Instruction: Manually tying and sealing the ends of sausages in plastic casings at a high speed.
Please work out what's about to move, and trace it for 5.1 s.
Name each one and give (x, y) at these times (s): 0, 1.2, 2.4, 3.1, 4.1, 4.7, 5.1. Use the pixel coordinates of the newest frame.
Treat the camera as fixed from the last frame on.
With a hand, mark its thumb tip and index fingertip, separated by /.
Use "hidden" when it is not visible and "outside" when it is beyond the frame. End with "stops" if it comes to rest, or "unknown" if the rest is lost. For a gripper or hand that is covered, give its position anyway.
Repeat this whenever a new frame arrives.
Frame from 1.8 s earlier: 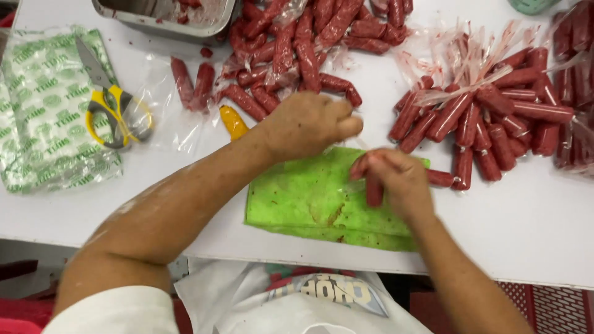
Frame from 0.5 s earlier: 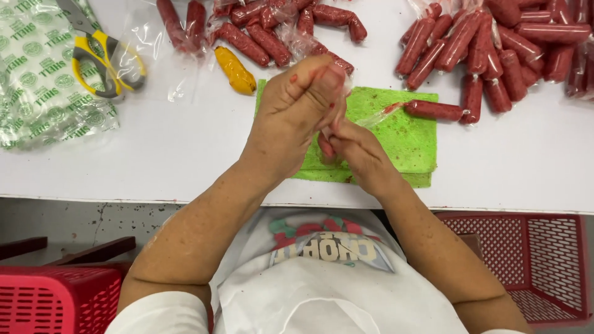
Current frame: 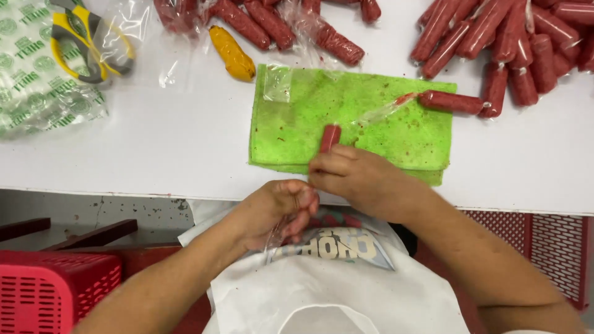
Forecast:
red sausage in plastic casing: (328, 147) (323, 134) (410, 115) hidden hidden hidden hidden
red sausage in plastic casing: (242, 24) (242, 24) (248, 27) (297, 65) (317, 136) (290, 177) (311, 138)
left hand: (314, 191)/(313, 211) (346, 164)/(326, 125) (247, 28)/(253, 10) outside (292, 178)/(304, 194) (310, 155)/(326, 169) (314, 126)/(295, 131)
right hand: (318, 188)/(312, 186) (330, 143)/(325, 143) (398, 84)/(396, 86) (282, 44)/(273, 38) (300, 171)/(292, 168) (321, 144)/(319, 140) (328, 140)/(320, 135)

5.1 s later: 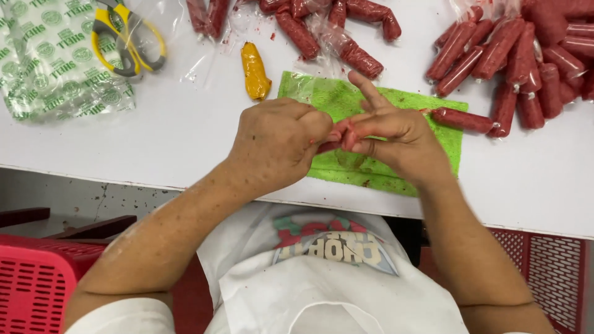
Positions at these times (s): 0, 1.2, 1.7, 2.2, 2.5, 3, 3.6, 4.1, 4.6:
red sausage in plastic casing: (330, 142) (348, 163) (534, 28) (573, 45) stops
red sausage in plastic casing: (374, 13) (374, 13) (391, 20) (356, 153) (374, 160) (373, 175) (385, 141) (358, 158) (315, 120)
left hand: (334, 131)/(316, 134) (358, 117)/(363, 122) (389, 19)/(395, 11) (335, 129)/(329, 94) (333, 133)/(336, 112) (336, 175)/(335, 147) (384, 158)/(382, 143) (372, 163)/(358, 167) (322, 134)/(335, 79)
right hand: (347, 145)/(340, 139) (345, 158)/(341, 165) (498, 62)/(515, 35) (375, 81)/(368, 70) (403, 156)/(415, 155) (398, 148)/(399, 141) (505, 102)/(484, 79) (387, 151)/(385, 145) (328, 115)/(325, 116)

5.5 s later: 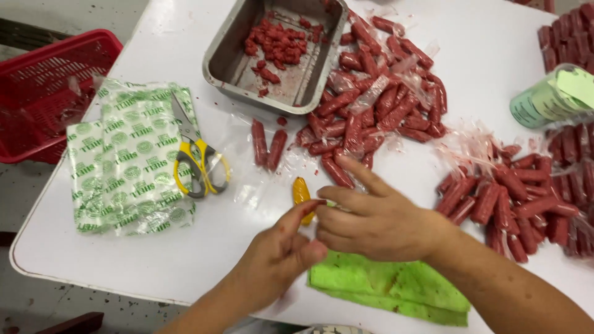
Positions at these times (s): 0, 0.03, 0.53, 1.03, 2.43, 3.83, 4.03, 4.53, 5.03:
red sausage in plastic casing: (295, 249) (293, 252) (274, 241) (345, 213) (379, 269) (382, 275) (387, 300) (563, 196) (563, 196)
red sausage in plastic casing: (386, 199) (386, 199) (386, 199) (386, 199) (386, 199) (386, 199) (386, 199) (390, 199) (421, 252)
left hand: (323, 252)/(324, 209) (318, 254)/(317, 206) (293, 229)/(294, 219) (383, 214)/(379, 221) (412, 289)/(418, 294) (428, 284)/(425, 283) (402, 242)/(397, 243) (376, 194)/(377, 176) (436, 253)/(417, 223)
right hand: (326, 231)/(330, 230) (326, 226)/(336, 223) (303, 114)/(268, 94) (390, 246)/(379, 258) (433, 284)/(438, 271) (388, 280)/(386, 267) (408, 279)/(390, 291) (414, 202)/(423, 178) (424, 280)/(435, 245)

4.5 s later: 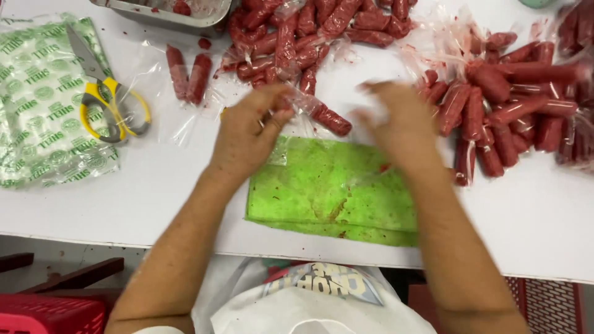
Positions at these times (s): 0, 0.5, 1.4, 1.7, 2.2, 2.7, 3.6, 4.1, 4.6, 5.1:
red sausage in plastic casing: (329, 119) (372, 175) (337, 195) (330, 192) (329, 188) (309, 276) (322, 200) (314, 200) (347, 192) (371, 181)
left hand: (294, 112)/(294, 90) (341, 168)/(350, 140) (296, 200)/(288, 145) (341, 135)/(349, 181) (283, 224)/(289, 244) (313, 318)/(299, 309) (324, 198)/(321, 213) (329, 213)/(310, 203) (344, 190)/(350, 181) (297, 107)/(300, 93)
right hand: (355, 117)/(365, 87) (361, 202)/(378, 164) (332, 171)/(327, 182) (350, 180)/(355, 191) (318, 209)/(314, 215) (350, 312)/(333, 329) (341, 200)/(331, 208) (315, 208)/(320, 196) (330, 188)/(346, 166) (361, 176)/(358, 170)

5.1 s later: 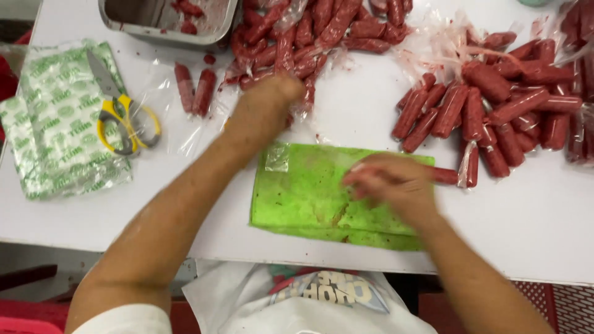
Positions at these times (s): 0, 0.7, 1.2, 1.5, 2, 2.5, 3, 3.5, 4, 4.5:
red sausage in plastic casing: (369, 183) (482, 114) stops
red sausage in plastic casing: hidden (310, 88) (316, 216) (320, 219) (315, 226) (309, 216) (312, 219) (317, 223) (290, 231) (292, 227)
left hand: (295, 115)/(297, 101) (303, 87)/(288, 74) (316, 166)/(337, 171) (326, 183)/(328, 200) (305, 202)/(298, 222) (288, 270)/(292, 280) (281, 220)/(339, 199) (232, 246)/(238, 203) (241, 293)/(260, 283) (272, 280)/(274, 282)
right hand: (358, 178)/(355, 173) (356, 152)/(329, 124) (311, 189)/(301, 203) (324, 215)/(326, 223) (321, 221)/(327, 239) (286, 261)/(285, 260) (280, 233)/(263, 221) (303, 231)/(299, 234) (272, 269)/(269, 264) (274, 273)/(265, 263)

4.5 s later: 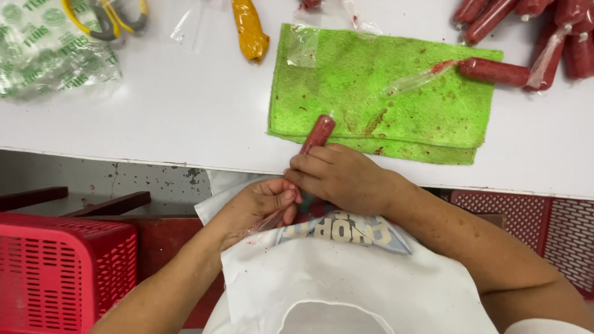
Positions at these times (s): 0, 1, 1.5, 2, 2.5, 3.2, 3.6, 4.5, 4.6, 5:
red sausage in plastic casing: (316, 139) (317, 77) (356, 129) (332, 123) (345, 122) outside outside outside outside hidden
red sausage in plastic casing: hidden hidden hidden hidden outside outside (463, 7) (374, 90) (351, 111) (341, 116)
left hand: (295, 194)/(297, 196) (355, 115)/(360, 126) (363, 122)/(355, 139) (352, 147)/(327, 112) (367, 110)/(370, 112) outside (401, 46)/outside (255, 95)/(322, 79) (285, 125)/(305, 145) (310, 160)/(320, 180)
right hand: (300, 183)/(290, 173) (358, 82)/(363, 79) (368, 127)/(357, 141) (333, 124)/(341, 112) (335, 110)/(362, 115) (470, 55)/(461, 31) outside/(406, 27) (345, 123)/(340, 126) (321, 160)/(323, 157) (311, 164)/(308, 151)

